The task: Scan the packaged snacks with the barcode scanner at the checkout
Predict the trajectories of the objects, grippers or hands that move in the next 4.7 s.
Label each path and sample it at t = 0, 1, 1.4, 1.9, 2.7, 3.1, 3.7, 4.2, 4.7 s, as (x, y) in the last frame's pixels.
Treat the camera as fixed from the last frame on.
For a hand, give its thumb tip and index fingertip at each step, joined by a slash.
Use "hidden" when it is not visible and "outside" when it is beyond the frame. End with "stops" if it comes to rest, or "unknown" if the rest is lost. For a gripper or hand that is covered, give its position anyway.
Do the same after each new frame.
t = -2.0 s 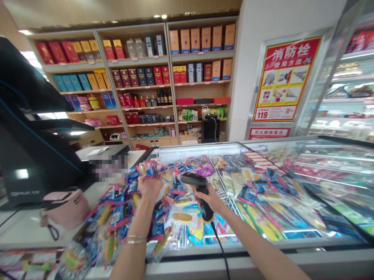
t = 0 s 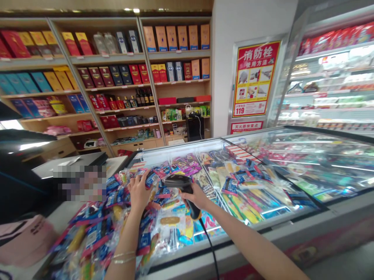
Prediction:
black and yellow barcode scanner: (185, 191) (273, 181) (274, 182) (275, 183) (276, 183) (237, 176) (180, 198) stops
yellow snack in clear and blue packet: (152, 182) (226, 172) (233, 171) (234, 172) (235, 173) hidden hidden hidden hidden
left hand: (150, 181)/(148, 170) (231, 174)/(225, 167) (241, 184)/(233, 170) (239, 184)/(239, 177) (234, 175)/(234, 170) (180, 167)/(182, 164) (143, 188)/(136, 186) (145, 191)/(131, 189) (147, 190)/(132, 190)
right hand: (179, 194)/(181, 196) (267, 176)/(267, 178) (269, 176)/(269, 179) (269, 179)/(270, 182) (269, 178)/(270, 180) (232, 173)/(232, 175) (175, 197)/(176, 202) (177, 199)/(177, 203) (178, 198)/(179, 203)

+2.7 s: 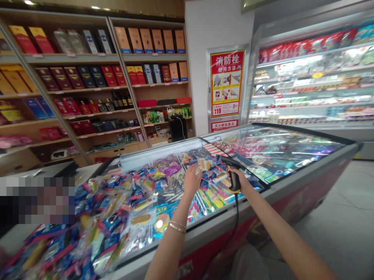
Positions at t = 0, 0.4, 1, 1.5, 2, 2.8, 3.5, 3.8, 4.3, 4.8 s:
black and yellow barcode scanner: (233, 172) (200, 170) (151, 197) (152, 198) (153, 197) (152, 196) (152, 194) (153, 194) (169, 182) (225, 173)
yellow snack in clear and blue packet: hidden hidden (97, 189) (97, 189) (97, 189) (111, 187) (123, 185) (124, 186) (124, 181) (192, 169)
left hand: (201, 170)/(202, 165) (151, 168)/(153, 165) (117, 193)/(110, 193) (119, 196)/(103, 196) (121, 195)/(105, 198) (118, 183)/(111, 179) (120, 193)/(123, 177) (121, 193)/(124, 177) (130, 182)/(126, 171) (196, 171)/(191, 165)
right hand: (229, 169)/(230, 170) (196, 168)/(197, 170) (146, 197)/(148, 201) (147, 198)/(149, 202) (148, 197)/(150, 202) (146, 198)/(148, 201) (146, 199)/(148, 199) (147, 200)/(148, 200) (164, 181)/(166, 183) (220, 171)/(222, 173)

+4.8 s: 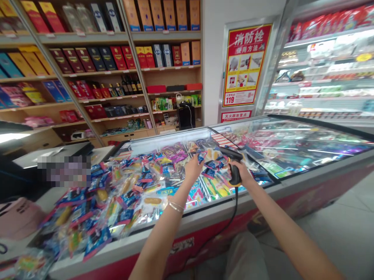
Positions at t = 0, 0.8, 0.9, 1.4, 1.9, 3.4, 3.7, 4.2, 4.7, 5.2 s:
black and yellow barcode scanner: (233, 164) (237, 165) (238, 165) (219, 161) (166, 166) (161, 174) (161, 174) (164, 172) (166, 170) (166, 168)
yellow snack in clear and blue packet: (199, 158) (210, 158) (211, 157) hidden hidden hidden hidden hidden hidden hidden
yellow snack in clear and blue packet: hidden hidden hidden hidden (127, 182) hidden (122, 172) (130, 164) (135, 162) (135, 161)
left hand: (203, 160)/(198, 154) (216, 168)/(214, 158) (216, 167)/(212, 157) (174, 155)/(172, 149) (126, 169)/(127, 171) unknown
right hand: (228, 162)/(230, 164) (233, 163)/(234, 165) (234, 163)/(234, 164) (215, 160)/(215, 161) (162, 165)/(163, 168) (156, 173)/(157, 176) (156, 174)/(157, 178) (159, 170)/(160, 174) (161, 168)/(161, 171) (162, 167)/(162, 170)

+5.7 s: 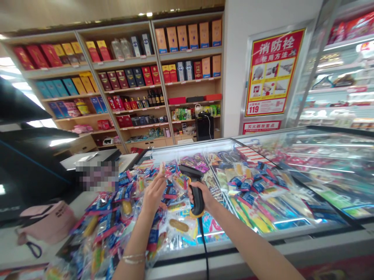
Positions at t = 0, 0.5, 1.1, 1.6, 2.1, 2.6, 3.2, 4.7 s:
black and yellow barcode scanner: (195, 185) (195, 186) (278, 190) (299, 193) (297, 197) (288, 196) (193, 183) (187, 199)
yellow snack in clear and blue packet: (162, 173) (159, 172) (222, 168) (241, 173) (242, 175) (242, 178) hidden hidden
left hand: (165, 184)/(169, 184) (161, 184)/(167, 185) (214, 177)/(219, 184) (245, 185)/(245, 177) (248, 186)/(246, 178) (224, 176)/(223, 172) (149, 182)/(148, 184) (143, 173)/(142, 165)
right hand: (190, 183)/(190, 188) (191, 183)/(191, 187) (268, 186)/(269, 193) (292, 191)/(293, 195) (288, 191)/(289, 195) (278, 192)/(281, 197) (189, 182)/(191, 188) (180, 200)/(182, 203)

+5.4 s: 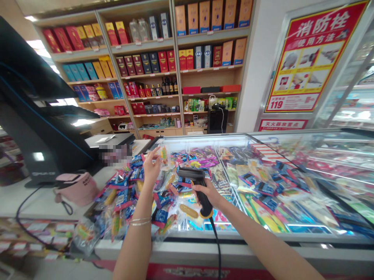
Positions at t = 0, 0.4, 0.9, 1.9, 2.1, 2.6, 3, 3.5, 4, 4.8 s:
black and yellow barcode scanner: (199, 186) (209, 182) (305, 194) (328, 201) (329, 201) (286, 184) (225, 172) (208, 183) (208, 182) (206, 189)
yellow snack in clear and blue packet: (162, 156) (163, 156) (237, 173) (263, 172) (263, 173) hidden hidden hidden hidden hidden
yellow snack in clear and blue packet: hidden hidden hidden hidden hidden hidden (171, 179) (169, 180) (167, 176) (162, 166)
left hand: (158, 157)/(160, 149) (162, 158)/(167, 154) (231, 170)/(239, 170) (262, 178)/(263, 172) (262, 176)/(262, 171) (208, 153)/(211, 149) (171, 158)/(170, 153) (171, 173)/(166, 175) unknown
right hand: (192, 187)/(194, 191) (204, 179)/(205, 183) (296, 189)/(297, 194) (319, 195)/(317, 198) (321, 195)/(318, 197) (279, 179)/(278, 181) (220, 169)/(220, 174) (204, 180)/(204, 185) (204, 180)/(204, 184) (202, 186)/(201, 192)

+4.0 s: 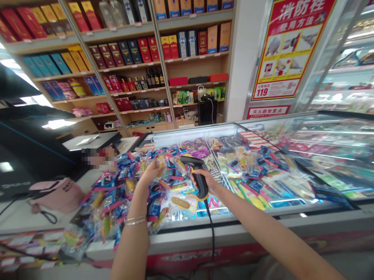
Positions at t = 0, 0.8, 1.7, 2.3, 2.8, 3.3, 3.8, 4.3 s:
black and yellow barcode scanner: (197, 173) (195, 180) (194, 181) (194, 181) (213, 172) (284, 175) (300, 178) (301, 178)
yellow snack in clear and blue packet: (156, 172) (149, 163) (149, 162) (149, 163) (152, 158) (204, 158) (246, 158) (245, 158)
right hand: (193, 171)/(193, 176) (190, 178)/(191, 184) (190, 181)/(190, 185) (189, 180)/(190, 184) (209, 170)/(208, 175) (279, 172)/(277, 177) (294, 173)/(292, 177) (295, 174)/(293, 177)

